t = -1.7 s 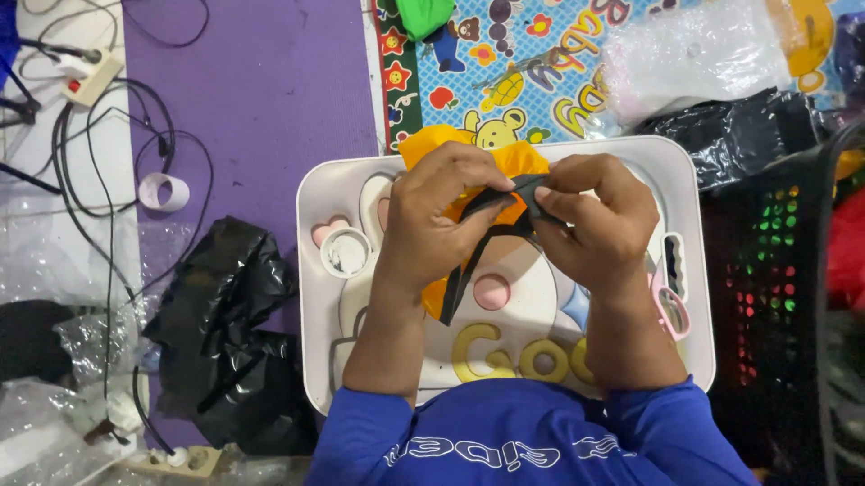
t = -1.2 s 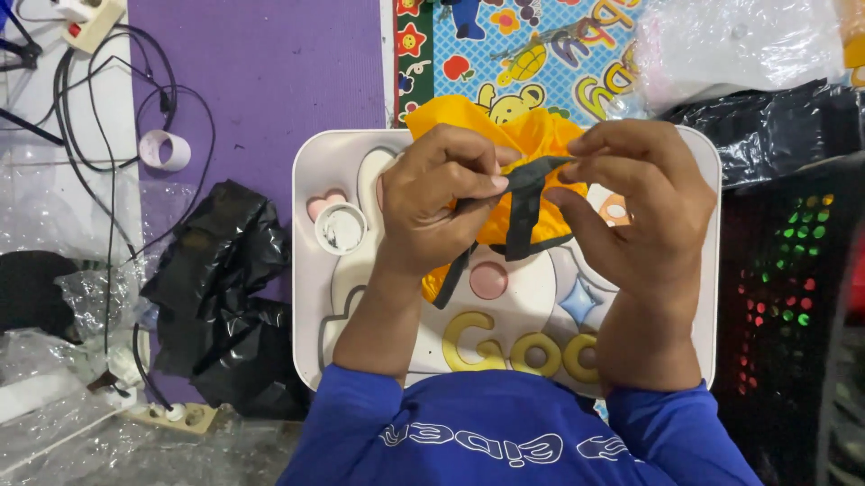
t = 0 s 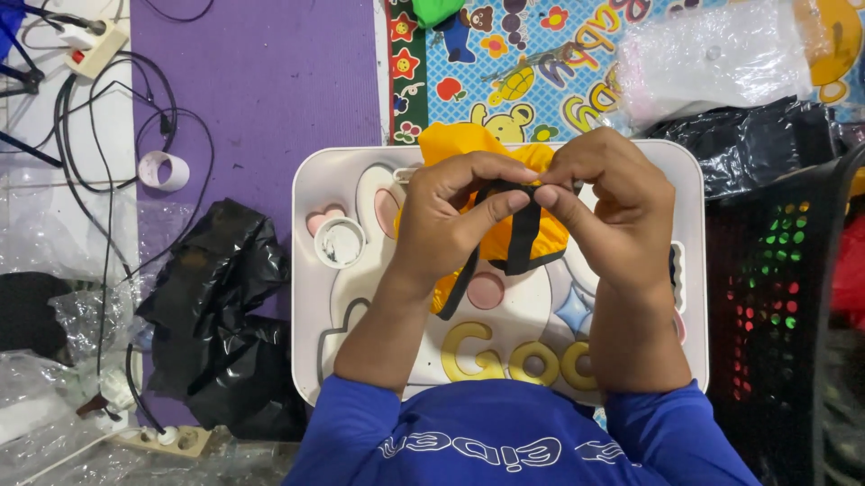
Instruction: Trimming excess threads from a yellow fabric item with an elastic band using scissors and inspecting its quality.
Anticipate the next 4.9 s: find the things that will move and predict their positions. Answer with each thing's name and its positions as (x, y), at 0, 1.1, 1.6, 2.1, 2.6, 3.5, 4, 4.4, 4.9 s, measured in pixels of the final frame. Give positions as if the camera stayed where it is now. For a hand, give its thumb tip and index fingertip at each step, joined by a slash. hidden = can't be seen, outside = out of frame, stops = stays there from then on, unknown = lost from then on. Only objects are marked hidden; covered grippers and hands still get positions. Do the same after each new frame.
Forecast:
left hand: (523, 196)/(531, 173) (520, 201)/(511, 177) (518, 203)/(508, 181) (522, 194)/(542, 169) (524, 197)/(536, 180) (515, 185)/(522, 184) (528, 201)/(538, 184) (526, 199)/(533, 187) (523, 203)/(524, 176)
right hand: (541, 181)/(548, 177) (549, 170)/(546, 181) (552, 177)/(564, 166) (551, 176)/(559, 169) (551, 178)/(554, 175) (544, 183)/(542, 180) (558, 174)/(555, 175) (554, 176)/(556, 177) (553, 177)/(560, 168)

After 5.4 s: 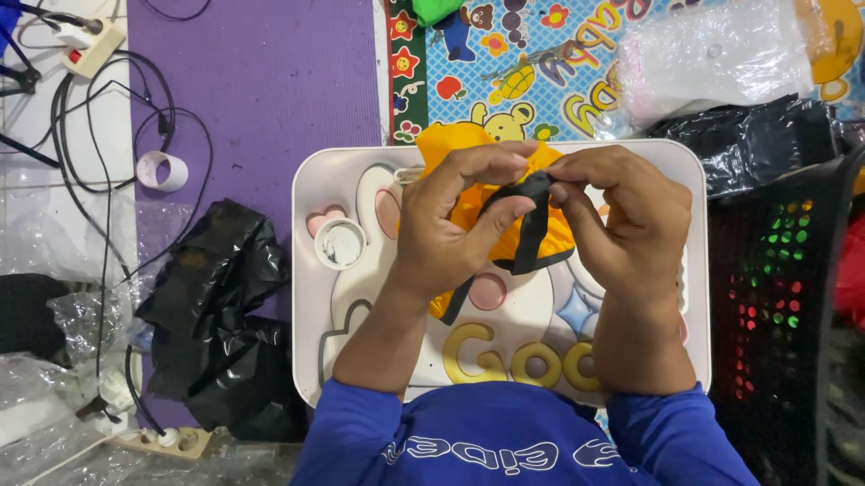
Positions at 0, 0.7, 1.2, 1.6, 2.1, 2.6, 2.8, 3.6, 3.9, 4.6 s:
yellow fabric cover with black elastic trim: (503, 209) (507, 217) (511, 220) (508, 221) (488, 224) (489, 240) (489, 248) (490, 264) (491, 270) (495, 280)
pink-handled scissors: hidden (675, 321) (675, 321) (675, 321) (675, 321) (675, 321) (630, 307) (578, 427) outside outside
left hand: (530, 198)/(525, 160) (539, 197)/(524, 168) (531, 192)/(519, 176) (531, 190)/(516, 173) (489, 176)/(470, 156) (493, 187)/(481, 167) (498, 192)/(487, 174) (511, 217)/(507, 193) (515, 226)/(511, 202) (524, 242)/(521, 227)
right hand: (557, 178)/(559, 173) (559, 173)/(563, 157) (558, 169)/(543, 163) (562, 175)/(542, 176) (661, 236)/(669, 232) (649, 340)/(673, 335) (635, 326)/(668, 327) (566, 366)/(583, 312) (562, 356)/(595, 317) (577, 354)/(597, 322)

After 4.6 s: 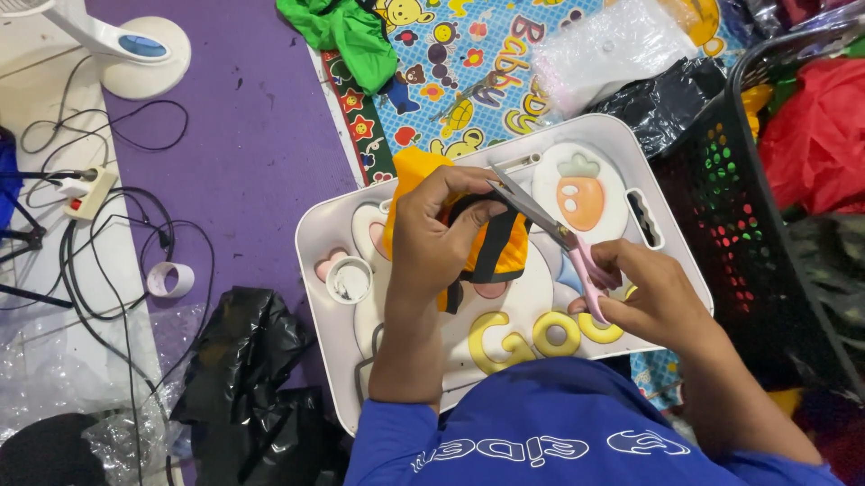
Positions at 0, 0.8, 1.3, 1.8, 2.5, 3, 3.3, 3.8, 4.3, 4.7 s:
yellow fabric cover with black elastic trim: (487, 236) (488, 239) (485, 236) (491, 245) (489, 243) (490, 237) (497, 237) (480, 216) (485, 208) (482, 187)
pink-handled scissors: (565, 240) (585, 252) (571, 257) (565, 263) (584, 259) (620, 228) (619, 244) (581, 221) hidden hidden
left hand: (499, 199)/(492, 186) (499, 202)/(490, 188) (497, 200)/(483, 189) (496, 202)/(485, 190) (493, 201)/(484, 188) (478, 193)/(490, 181) (475, 194)/(490, 191) (461, 179)/(478, 175) (487, 193)/(477, 163) (477, 172)/(484, 156)
right hand: (583, 298)/(588, 263) (582, 301)/(596, 260) (598, 309)/(613, 259) (608, 313)/(615, 261) (643, 285)/(636, 259) (642, 273)/(659, 259) (635, 265)/(657, 280) (635, 267)/(655, 263) (497, 185)/(509, 160) (501, 167)/(504, 151)

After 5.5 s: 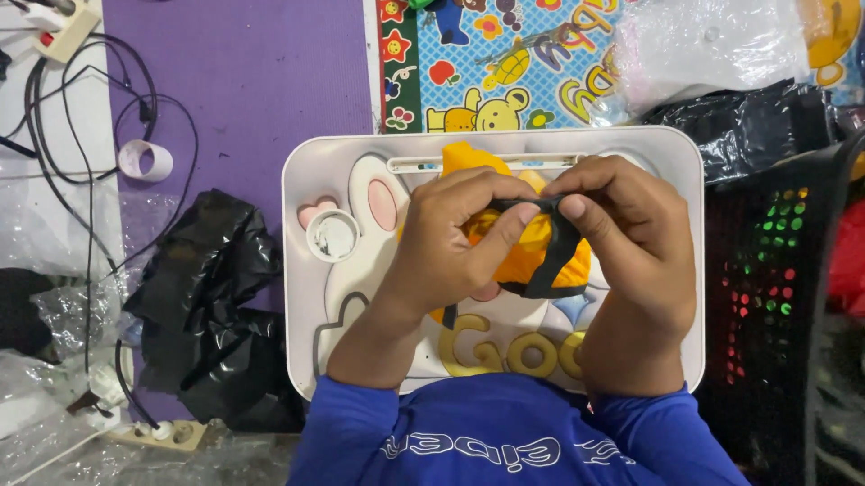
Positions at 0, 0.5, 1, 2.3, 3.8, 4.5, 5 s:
yellow fabric cover with black elastic trim: (520, 240) (521, 203) (515, 142) (515, 170) (526, 167) stops
left hand: (531, 206)/(544, 198) (509, 196)/(512, 189) (428, 170)/(423, 203) (528, 206)/(546, 203) (543, 227)/(567, 199) (541, 230)/(566, 226) (515, 208)/(572, 207)
right hand: (574, 199)/(553, 191) (580, 174)/(601, 177) (620, 174)/(639, 204) (563, 198)/(602, 193) (570, 213)/(600, 219) (573, 215)/(597, 207) (571, 204)/(596, 210)

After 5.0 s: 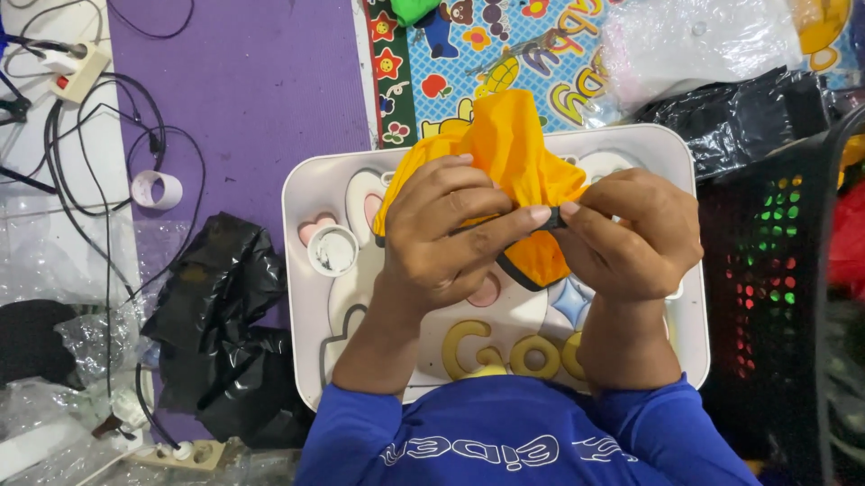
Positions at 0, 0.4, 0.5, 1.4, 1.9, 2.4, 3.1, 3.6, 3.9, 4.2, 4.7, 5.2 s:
yellow fabric cover with black elastic trim: (503, 175) (495, 163) (495, 161) (503, 174) (491, 168) (499, 170) (486, 219) (475, 147) (483, 159) (485, 162) (497, 171) (491, 178)
left hand: (488, 215)/(542, 211) (477, 207)/(529, 204) (480, 207)/(526, 203) (512, 220)/(529, 215) (476, 192)/(489, 201) (449, 167)/(458, 166) (423, 168)/(430, 183) (414, 172)/(406, 198) (390, 175)/(391, 202) (421, 177)/(416, 201) (446, 179)/(448, 191) (414, 165)/(421, 167)
right hand: (546, 207)/(570, 212) (543, 195)/(561, 203) (538, 198)/(566, 215) (537, 216)/(573, 218) (534, 189)/(540, 193) (559, 167)/(571, 164) (576, 160)/(568, 159) (585, 156)/(593, 181) (604, 157)/(632, 194) (575, 162)/(606, 185) (556, 165)/(558, 185) (576, 179)/(594, 170)

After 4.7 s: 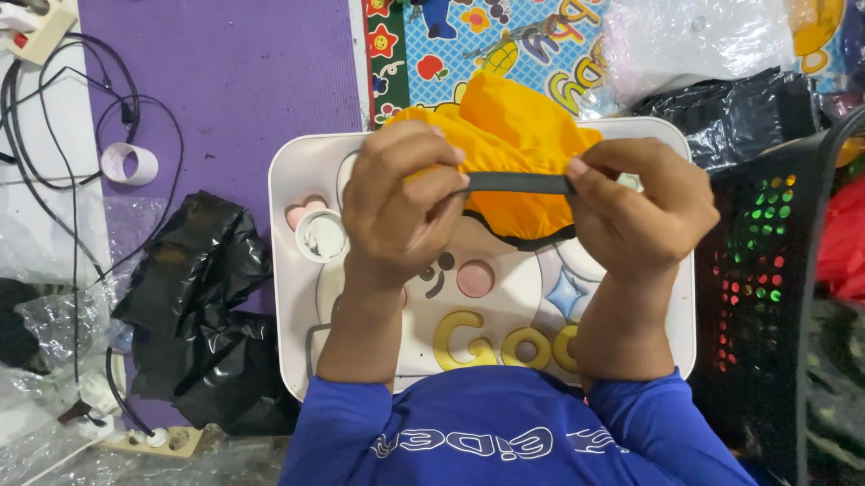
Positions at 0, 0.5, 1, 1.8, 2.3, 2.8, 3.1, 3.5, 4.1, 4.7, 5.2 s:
yellow fabric cover with black elastic trim: (511, 159) (503, 166) (509, 190) (519, 183) (507, 182) (506, 175) (523, 193) (529, 193) (523, 196) (518, 158) (505, 179)
left hand: (457, 165)/(461, 178) (423, 148)/(431, 151) (381, 150)/(406, 152) (463, 171)/(472, 159) (481, 182)/(477, 191) (450, 151)/(452, 144) (460, 168)/(462, 185) (441, 168)/(441, 193) (496, 175)/(507, 169) (398, 165)/(391, 190) (436, 173)/(434, 172)
right hand: (572, 155)/(572, 177) (591, 171)/(610, 162) (655, 127)/(653, 144) (615, 137)/(615, 150) (568, 171)/(574, 186) (561, 169)/(571, 162) (598, 158)/(593, 179) (608, 155)/(603, 176) (554, 162)/(566, 165) (655, 162)/(673, 204) (598, 160)/(598, 155)

